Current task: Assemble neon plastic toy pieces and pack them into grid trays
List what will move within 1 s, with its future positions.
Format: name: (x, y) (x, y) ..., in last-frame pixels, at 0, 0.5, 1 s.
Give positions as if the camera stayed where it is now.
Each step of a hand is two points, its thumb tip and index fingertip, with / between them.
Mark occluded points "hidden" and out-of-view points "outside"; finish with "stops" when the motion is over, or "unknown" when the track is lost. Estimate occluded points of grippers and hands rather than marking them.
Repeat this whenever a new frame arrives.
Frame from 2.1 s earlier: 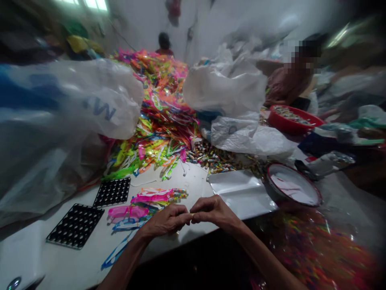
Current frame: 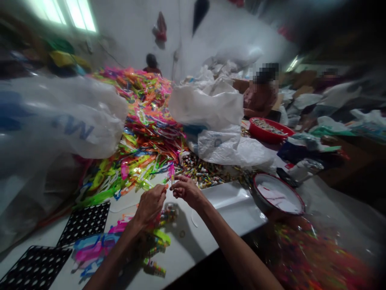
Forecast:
orange plastic toy piece: (159, 199) (159, 216) (157, 223)
small cylindrical light insert: (171, 187) (170, 201) (166, 215)
left hand: (163, 192)/(167, 194) (168, 205)/(168, 210) (166, 216)/(159, 228)
right hand: (175, 186)/(174, 178) (172, 194)/(177, 186) (165, 211)/(173, 201)

